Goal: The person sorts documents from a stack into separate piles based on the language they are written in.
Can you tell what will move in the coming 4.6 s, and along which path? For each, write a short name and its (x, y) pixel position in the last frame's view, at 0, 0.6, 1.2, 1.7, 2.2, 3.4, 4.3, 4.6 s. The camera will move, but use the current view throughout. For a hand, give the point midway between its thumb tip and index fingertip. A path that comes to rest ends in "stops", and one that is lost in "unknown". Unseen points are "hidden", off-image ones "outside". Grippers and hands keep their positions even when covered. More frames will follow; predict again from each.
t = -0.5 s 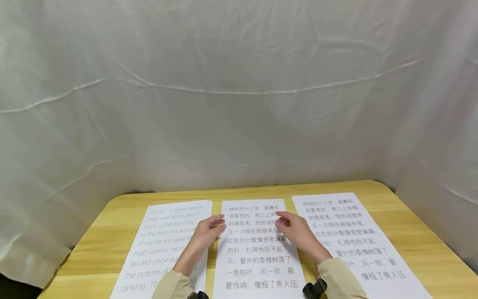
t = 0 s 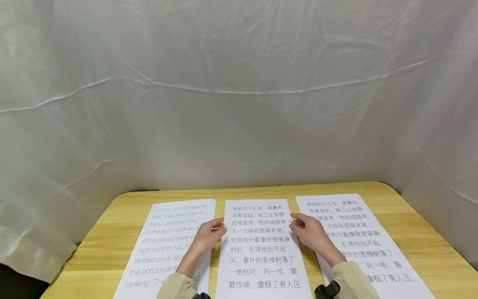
white sheet with Chinese text: (261, 244) (261, 244) (260, 244) (260, 242) (261, 237) stops
left hand: (227, 224) (229, 237) (229, 231) (226, 228) (225, 226) (222, 222) stops

